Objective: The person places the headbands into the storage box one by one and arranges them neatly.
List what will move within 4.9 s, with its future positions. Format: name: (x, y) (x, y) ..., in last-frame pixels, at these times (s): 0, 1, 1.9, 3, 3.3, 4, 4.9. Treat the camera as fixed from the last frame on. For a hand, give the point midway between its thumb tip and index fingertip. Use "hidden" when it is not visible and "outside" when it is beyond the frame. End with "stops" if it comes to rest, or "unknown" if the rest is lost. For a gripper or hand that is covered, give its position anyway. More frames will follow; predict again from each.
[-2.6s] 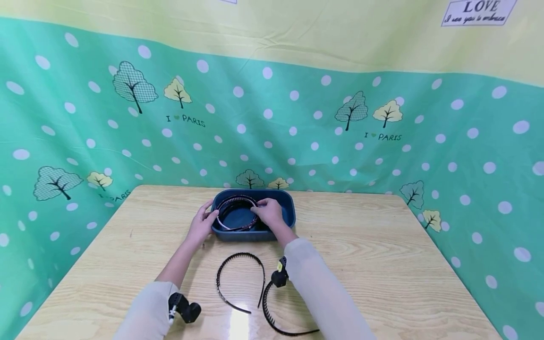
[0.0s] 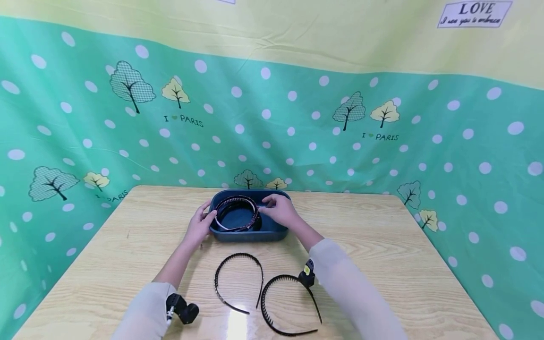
right hand: (257, 206) (268, 218) (276, 226) (278, 242) (277, 252) (275, 272) (277, 282)

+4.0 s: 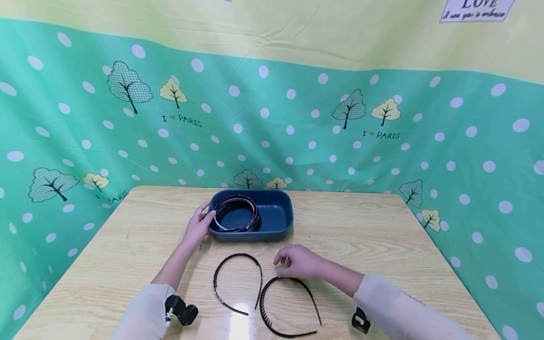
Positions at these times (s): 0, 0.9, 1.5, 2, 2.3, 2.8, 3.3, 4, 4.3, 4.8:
black toothed headband: (289, 306) (290, 306) (285, 299) (283, 288) (283, 281) (283, 270) (283, 257) (286, 239) (286, 235) (286, 229)
right hand: (273, 273) (275, 283) (279, 274) (282, 264) (283, 257) (284, 246) (289, 234) (296, 219) (298, 217) (298, 212)

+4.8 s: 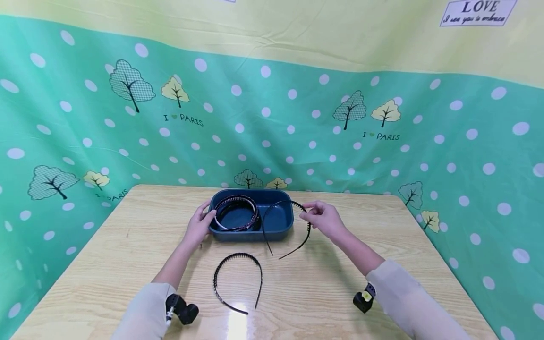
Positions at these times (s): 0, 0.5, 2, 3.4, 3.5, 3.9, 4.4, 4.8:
black toothed headband: (286, 229) (284, 224) (277, 208) (270, 199) (269, 199) (264, 199) (254, 200) (249, 202)
right hand: (299, 212) (298, 208) (292, 198) (283, 193) (282, 193) (277, 193) (267, 195) (263, 197)

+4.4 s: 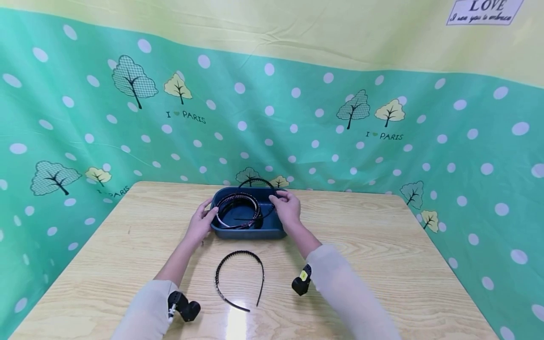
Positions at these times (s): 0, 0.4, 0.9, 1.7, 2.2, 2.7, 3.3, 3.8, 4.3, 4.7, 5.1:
black toothed headband: (257, 198) (252, 200) (248, 202) (242, 206) (241, 207) stops
right hand: (269, 194) (265, 196) (260, 196) (255, 199) (253, 200) (251, 202) (250, 203) (250, 203) (250, 201) stops

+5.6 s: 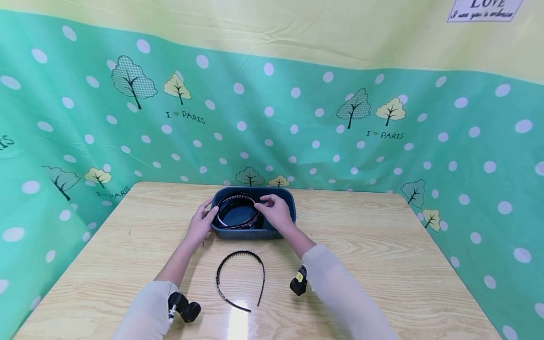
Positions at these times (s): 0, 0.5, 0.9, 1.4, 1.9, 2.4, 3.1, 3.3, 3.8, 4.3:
right hand: (254, 202) (256, 207) (256, 210) (255, 216) (256, 219) (254, 227) (251, 242) (250, 244) (248, 253) (245, 256)

